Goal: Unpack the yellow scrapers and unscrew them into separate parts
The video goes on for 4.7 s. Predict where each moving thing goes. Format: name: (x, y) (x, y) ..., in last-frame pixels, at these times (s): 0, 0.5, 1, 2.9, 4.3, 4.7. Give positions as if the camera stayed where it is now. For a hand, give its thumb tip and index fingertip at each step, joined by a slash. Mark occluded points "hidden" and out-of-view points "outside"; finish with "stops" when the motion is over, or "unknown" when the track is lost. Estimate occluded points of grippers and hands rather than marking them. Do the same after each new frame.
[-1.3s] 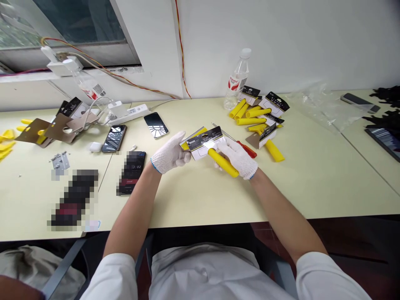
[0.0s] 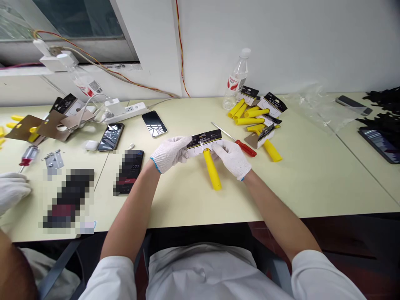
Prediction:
yellow scraper: (209, 161) (209, 162) (207, 163) (186, 136) (201, 155) (208, 152)
black and white cardboard sleeve: (204, 142) (203, 143) (203, 141) (304, 140) (332, 132) (332, 132)
left hand: (196, 137)/(186, 144) (193, 136)/(191, 145) (191, 138)/(190, 146) (171, 125)/(165, 129) (188, 140)/(180, 150) (197, 135)/(191, 143)
right hand: (208, 143)/(211, 151) (208, 144)/(208, 150) (210, 145)/(207, 149) (307, 147)/(293, 151) unknown

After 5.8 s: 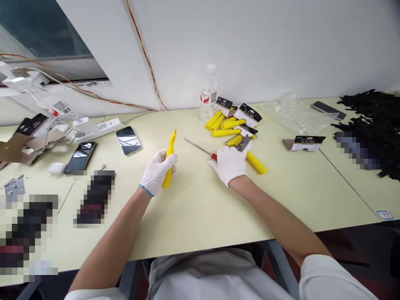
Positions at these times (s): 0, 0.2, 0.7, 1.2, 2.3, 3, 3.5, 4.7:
yellow scraper: (170, 156) (155, 153) (162, 151) (164, 153) (168, 154) (166, 154) stops
red-handled screwdriver: (211, 155) (210, 155) (211, 160) (207, 168) (213, 173) (210, 173) (209, 171) (207, 171)
left hand: (179, 154)/(174, 155) (164, 149)/(164, 150) (169, 155)/(164, 148) (170, 158)/(168, 150) (168, 161)/(169, 153) (167, 160)/(165, 148) (166, 160)/(166, 153) (166, 161)/(161, 149)
right hand: (211, 160)/(219, 157) (213, 159)/(218, 161) (209, 164)/(213, 169) (204, 170)/(211, 176) (207, 168)/(216, 188) (207, 168)/(214, 186) (206, 167)/(215, 183) (202, 176)/(212, 182)

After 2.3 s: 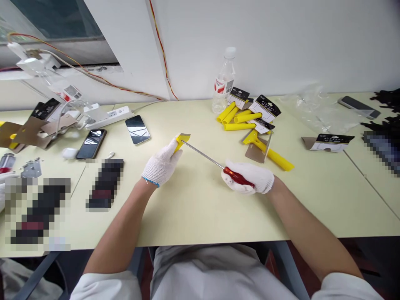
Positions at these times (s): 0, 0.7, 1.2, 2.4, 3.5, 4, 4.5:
left hand: (177, 153)/(178, 145) (175, 152)/(174, 140) (175, 153)/(174, 145) (175, 153)/(170, 141) (176, 155)/(175, 144) (178, 154)/(177, 143) (179, 155)/(178, 141)
right hand: (219, 162)/(226, 184) (219, 162)/(224, 182) (217, 162)/(225, 179) (212, 170)/(222, 178) (216, 165)/(223, 178) stops

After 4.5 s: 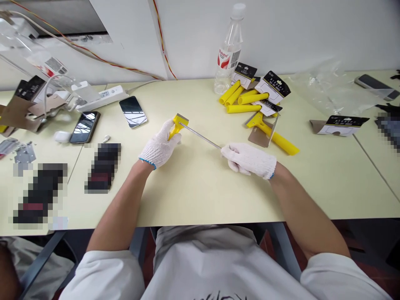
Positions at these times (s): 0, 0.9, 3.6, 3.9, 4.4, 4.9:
left hand: (177, 138)/(176, 123) (184, 127)/(182, 114) (180, 131)/(181, 124) (179, 131)/(181, 126) (179, 130)/(181, 123) (179, 131)/(182, 126)
right hand: (217, 150)/(225, 162) (221, 143)/(227, 154) (218, 142)/(224, 160) (217, 143)/(222, 160) (214, 150)/(226, 160) (217, 144)/(223, 160)

